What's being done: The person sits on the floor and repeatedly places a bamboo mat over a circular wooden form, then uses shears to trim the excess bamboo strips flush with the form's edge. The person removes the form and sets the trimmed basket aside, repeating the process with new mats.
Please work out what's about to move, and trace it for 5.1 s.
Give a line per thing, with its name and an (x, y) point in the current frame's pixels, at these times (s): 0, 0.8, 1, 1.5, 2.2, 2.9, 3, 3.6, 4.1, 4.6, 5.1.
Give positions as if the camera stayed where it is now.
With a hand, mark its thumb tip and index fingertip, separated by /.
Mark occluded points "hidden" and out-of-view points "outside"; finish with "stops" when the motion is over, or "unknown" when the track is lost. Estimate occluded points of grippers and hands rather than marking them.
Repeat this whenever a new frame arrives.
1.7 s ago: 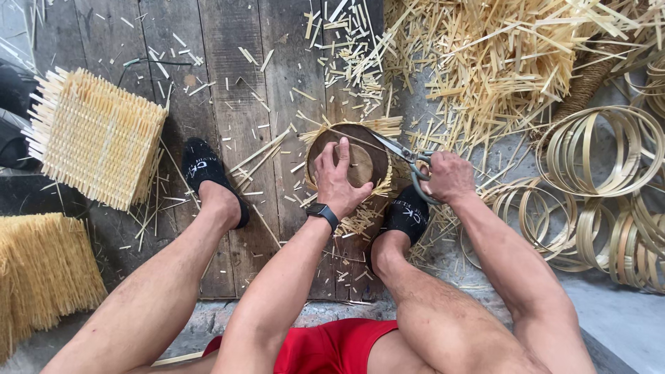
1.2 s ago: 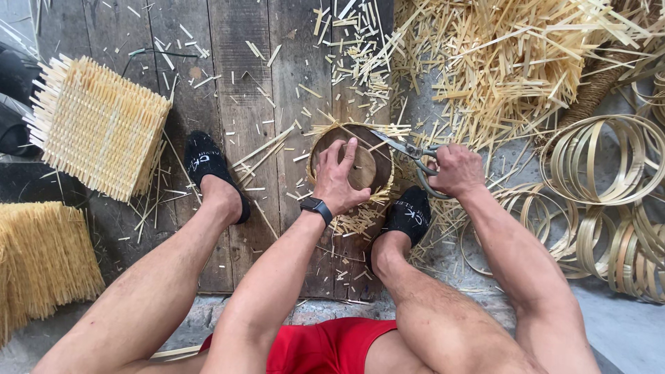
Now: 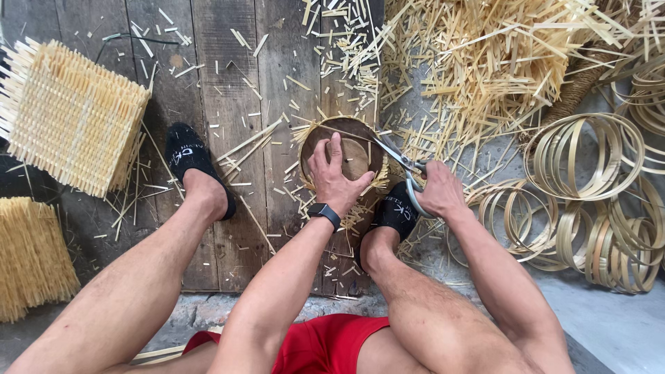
large metal shears: (408, 167) (406, 150) (395, 141) (400, 142) (385, 140) (390, 142) (389, 141) (384, 139) (395, 145) (400, 149) (424, 134)
round wooden form: (342, 158) (340, 157) (343, 161) (339, 160) (337, 167) (334, 159) (334, 158) (336, 165) (334, 163) (335, 167) (336, 171)
left hand: (372, 175)/(337, 131) (367, 180)/(345, 135) (362, 186)/(359, 140) (354, 192)/(339, 134) (332, 188)/(362, 151) (347, 182)/(323, 132) (348, 181)/(323, 131) (339, 193)/(347, 138) (347, 190)/(343, 139) (343, 199)/(359, 153) (342, 208)/(362, 164)
right hand: (411, 184)/(430, 177) (418, 157)/(434, 153) (411, 154)/(430, 148) (422, 147)/(430, 146) (411, 151)/(418, 142) (412, 152)/(422, 144) (408, 155)/(421, 145) (406, 154)/(417, 141) (413, 145)/(422, 146) (411, 161)/(428, 150) (433, 147)/(447, 148)

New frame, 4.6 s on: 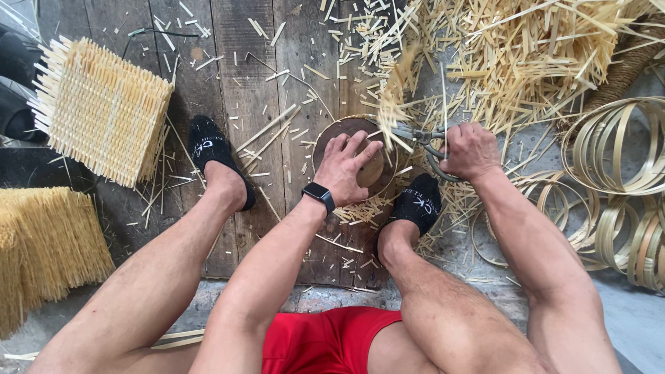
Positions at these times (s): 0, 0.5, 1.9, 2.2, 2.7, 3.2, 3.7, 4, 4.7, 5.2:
large metal shears: (424, 138) (451, 122) (484, 110) stops
round wooden form: (355, 158) (357, 162) (358, 170) (358, 155) (357, 150) (370, 152) (419, 160) (391, 155) (362, 137) (359, 137)
round woven bamboo basket: (355, 158) (356, 163) (356, 171) (356, 157) (354, 150) (362, 141) (329, 91) outside stops
woven bamboo mat: (107, 110) (107, 110) (107, 110) (107, 110) (107, 110) (107, 110) (107, 110) (107, 110) (93, 90) (123, 74)
left hand: (363, 191)/(380, 144) (362, 200)/(383, 155) (329, 156)/(319, 149) (333, 173)/(335, 174) (333, 169)/(329, 158) (338, 142)/(340, 134) (268, 101)/(267, 97) (358, 135)/(363, 150) (150, 131)/(123, 117) (190, 127)/(178, 121)
right hand: (436, 151)/(456, 139) (461, 136)/(477, 137) (396, 164)/(399, 160) (390, 169)/(386, 177) (392, 160)/(393, 166) (366, 175)/(385, 153) (438, 174)/(426, 156) (416, 156)/(393, 150) (390, 156)/(382, 168) (389, 156)/(381, 167)

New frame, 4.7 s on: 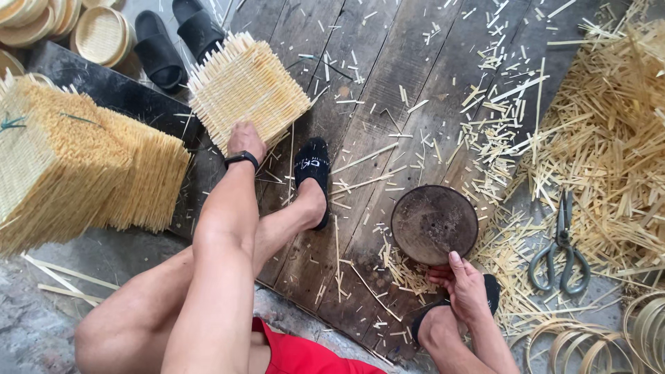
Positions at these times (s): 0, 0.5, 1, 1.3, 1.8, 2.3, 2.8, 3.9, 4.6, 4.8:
woven bamboo mat: (250, 93) (293, 100) (441, 211) (439, 230) (437, 243) (443, 239) stops
thin bamboo hoop: hidden hidden hidden hidden hidden outside (601, 325) (529, 366) (507, 197) (473, 252)
thin bamboo hoop: hidden hidden hidden hidden hidden outside (588, 301) hidden outside outside
left hand: (261, 137)/(247, 117) (300, 151)/(293, 141) (393, 239)/(414, 228) (397, 233)/(391, 210) (374, 216)/(364, 196) (349, 185)/(336, 167) (569, 298)/(592, 247) (532, 292)/(537, 291) (413, 154)/(429, 165) (440, 177)/(438, 196)
right hand: (455, 254)/(440, 260) (453, 254)/(440, 258) (489, 253)/(477, 245) (460, 248)/(467, 246) (531, 283)/(543, 281) outside outside (554, 310)/(570, 299) (637, 232)/(581, 226) (583, 229)/(574, 265)

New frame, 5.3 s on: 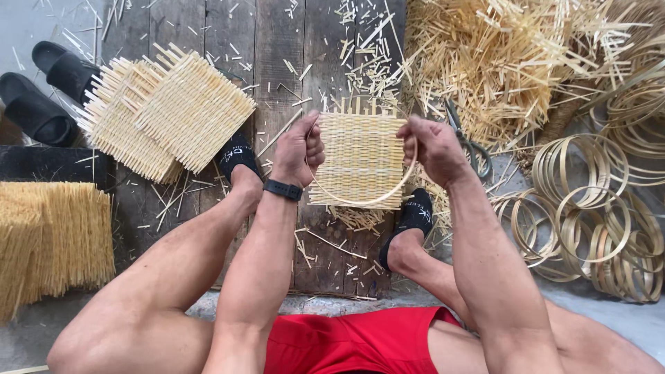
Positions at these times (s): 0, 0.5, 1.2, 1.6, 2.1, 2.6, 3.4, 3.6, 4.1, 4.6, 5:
large metal shears: (464, 145) (464, 145) (464, 145) (464, 145) (464, 145) (464, 145) (464, 145) (464, 145) (458, 167) (406, 184) (420, 171)
round wooden form: hidden hidden hidden hidden hidden hidden (365, 136) (357, 158) (359, 164) (359, 170) (363, 172)
woven bamboo mat: (359, 159) (359, 159) (359, 159) (359, 159) (362, 162) (362, 157) (379, 141) (367, 158) (369, 157) (366, 164) (369, 167)
thin bamboo hoop: (362, 156) (356, 170) (358, 169) (359, 171) (363, 179) (361, 173) (359, 163) (358, 160) (359, 165) (359, 171) (362, 173)
left hand: (316, 116)/(314, 134) (318, 159)/(316, 154) (321, 162)/(317, 158) (321, 167)/(317, 164) (355, 140)/(355, 131) (356, 139)/(355, 139) (363, 166)/(366, 154) (352, 196)/(363, 186) (376, 183)/(368, 141) (377, 191)/(359, 149) (374, 194)/(366, 151)
right hand: (409, 124)/(404, 140) (391, 163)/(394, 154) (393, 162)/(397, 155) (394, 166)/(398, 159) (342, 215)/(342, 167) (358, 163)/(360, 147) (499, 176)/(503, 181) (461, 178)/(468, 170) (447, 197)/(453, 190) (392, 194)/(397, 210) (415, 194)/(441, 184)

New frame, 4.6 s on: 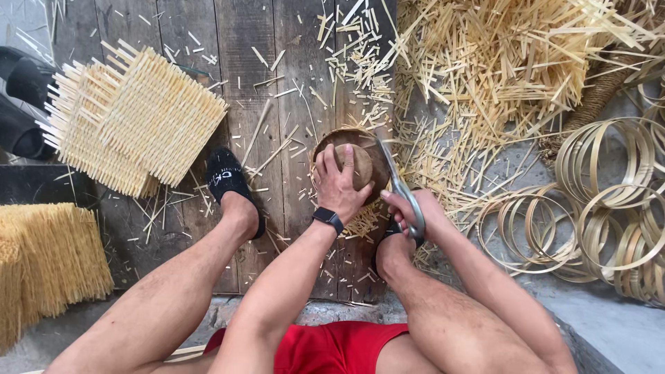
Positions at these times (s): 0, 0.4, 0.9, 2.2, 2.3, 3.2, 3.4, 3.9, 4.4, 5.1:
large metal shears: (400, 189) (419, 168) (408, 155) (414, 158) (417, 158) (403, 151) (406, 154) (412, 158) (411, 153) (407, 153)
round wooden form: (350, 166) (354, 168) (359, 172) (351, 172) (352, 171) (349, 171) (348, 171) (349, 173) (350, 175) (347, 183)
woven bamboo mat: (351, 168) (356, 170) (360, 175) (350, 171) (351, 169) (349, 169) (349, 169) (350, 172) (352, 175) (348, 183)
thin bamboo hoop: (350, 167) (354, 169) (360, 174) (353, 172) (353, 171) (350, 171) (350, 171) (350, 173) (352, 175) (348, 183)
left hand: (372, 188)/(348, 144) (368, 191)/(356, 145) (359, 198)/(368, 150) (366, 198)/(357, 144) (374, 195)/(349, 143) (356, 206)/(371, 161) (360, 207)/(367, 156) (354, 208)/(369, 163) (368, 201)/(363, 154) (341, 215)/(371, 184)
right hand: (388, 192)/(395, 208) (417, 187)/(447, 175) (429, 166)/(443, 160) (426, 157)/(441, 159) (426, 160)/(442, 156) (414, 166)/(436, 155) (417, 158)/(435, 160) (424, 159)/(438, 156) stops

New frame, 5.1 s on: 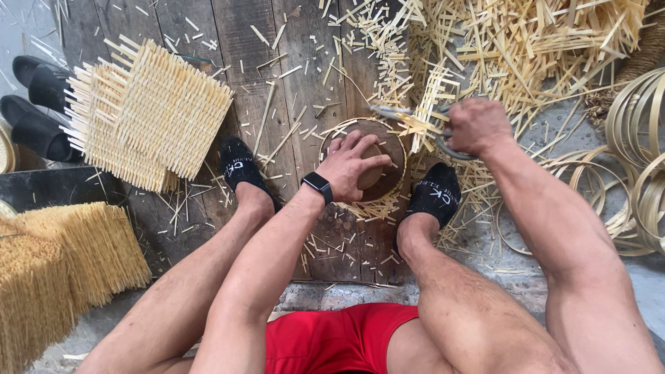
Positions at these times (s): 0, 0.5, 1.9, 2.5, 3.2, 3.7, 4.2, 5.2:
large metal shears: (428, 123) (506, 107) (502, 101) stops
round wooden form: (364, 161) (372, 161) (369, 148) (381, 145) (423, 156) (385, 140) (360, 129) hidden
woven bamboo mat: (364, 161) (372, 161) (369, 148) (377, 137) (351, 160) outside stops
woven bamboo mat: (175, 109) (175, 109) (175, 109) (175, 109) (175, 109) (175, 109) (166, 95) (356, 134)
thin bamboo hoop: (364, 161) (372, 161) (369, 148) (377, 137) (351, 160) outside stops
left hand: (359, 194)/(389, 160) (354, 119)/(343, 113) (344, 170)/(347, 167) (358, 170)/(348, 144) (311, 160)/(314, 161) (355, 124)/(361, 132) (214, 126)/(181, 103) (324, 156)/(307, 135)
right hand: (450, 123)/(466, 121) (464, 143)/(487, 125) (406, 160)/(404, 160) (387, 155)/(405, 136) (445, 166)/(432, 140) (421, 129)/(397, 131) (397, 140)/(391, 148) (406, 132)/(412, 124)

